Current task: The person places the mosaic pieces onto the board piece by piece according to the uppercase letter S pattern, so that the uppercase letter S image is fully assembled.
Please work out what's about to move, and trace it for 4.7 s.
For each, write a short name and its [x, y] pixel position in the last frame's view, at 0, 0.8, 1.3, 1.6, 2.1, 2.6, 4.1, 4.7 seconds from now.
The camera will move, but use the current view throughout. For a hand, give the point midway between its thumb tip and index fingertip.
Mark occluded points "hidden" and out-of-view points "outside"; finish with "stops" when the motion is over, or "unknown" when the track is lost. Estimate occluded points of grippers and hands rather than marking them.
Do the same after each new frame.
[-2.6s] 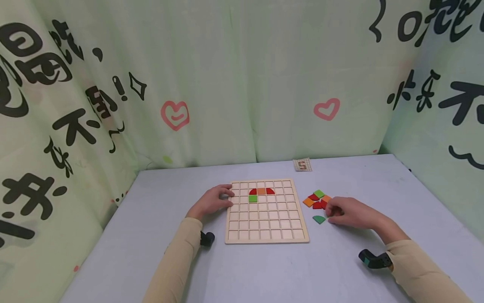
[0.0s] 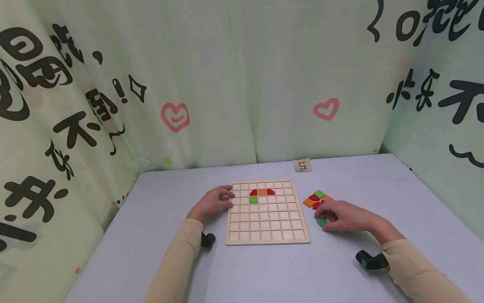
dark green quarter-circle tile: [321, 222] [311, 213] [281, 201] [269, 203] [260, 208] [255, 208] stops
right hand: [323, 222] [314, 214] [286, 200] [273, 203] [265, 208] [259, 208] [260, 206] [274, 199]

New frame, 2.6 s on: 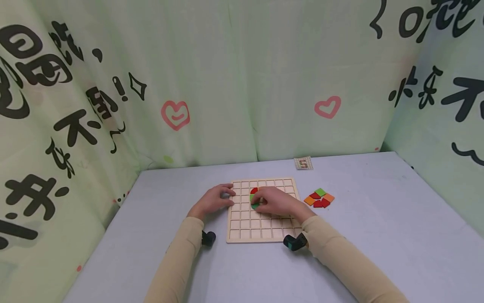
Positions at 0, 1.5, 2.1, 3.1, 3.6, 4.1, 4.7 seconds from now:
right hand: [260, 206] [261, 204] [275, 197] [329, 194] [334, 198] stops

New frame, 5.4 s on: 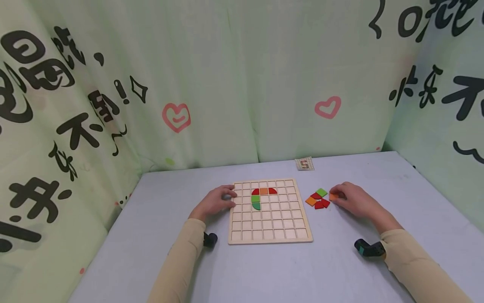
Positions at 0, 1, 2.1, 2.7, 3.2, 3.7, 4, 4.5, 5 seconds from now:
orange square tile: [334, 197] [279, 202] [266, 204] stops
right hand: [334, 197] [283, 203] [269, 205] [269, 205] [268, 205] [268, 205] [269, 205] [280, 194] [308, 185]

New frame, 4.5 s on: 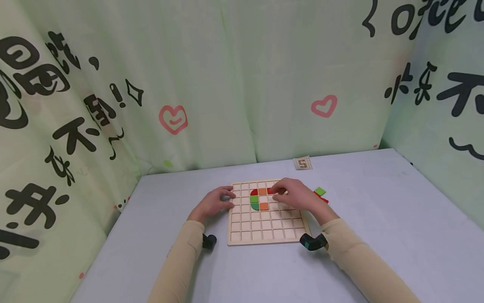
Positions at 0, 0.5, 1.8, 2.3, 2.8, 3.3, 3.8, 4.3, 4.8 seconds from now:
right hand: [278, 193] [306, 184] [326, 191] [325, 190] [325, 192] [324, 192] [316, 192] [315, 193] [316, 188]

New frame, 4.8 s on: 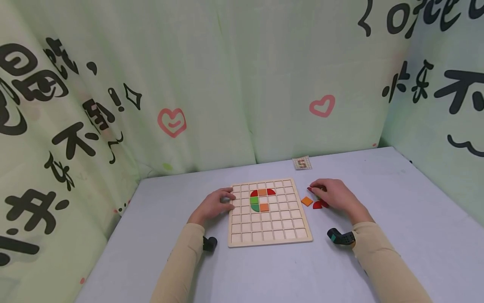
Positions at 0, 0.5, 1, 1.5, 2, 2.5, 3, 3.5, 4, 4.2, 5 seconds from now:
red quarter-circle tile: [311, 189] [313, 190] [313, 190] [295, 190] [278, 198] [274, 204] stops
right hand: [316, 188] [318, 188] [316, 190] [299, 190] [282, 199] [279, 204] stops

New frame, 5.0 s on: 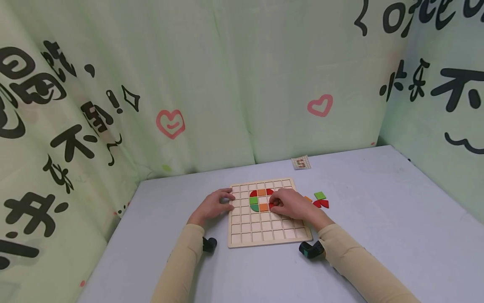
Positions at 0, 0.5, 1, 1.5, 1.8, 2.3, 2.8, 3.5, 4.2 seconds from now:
right hand: [277, 207] [277, 207] [290, 191] [314, 182] [315, 185] [317, 192] [324, 192] [322, 194] [320, 194]

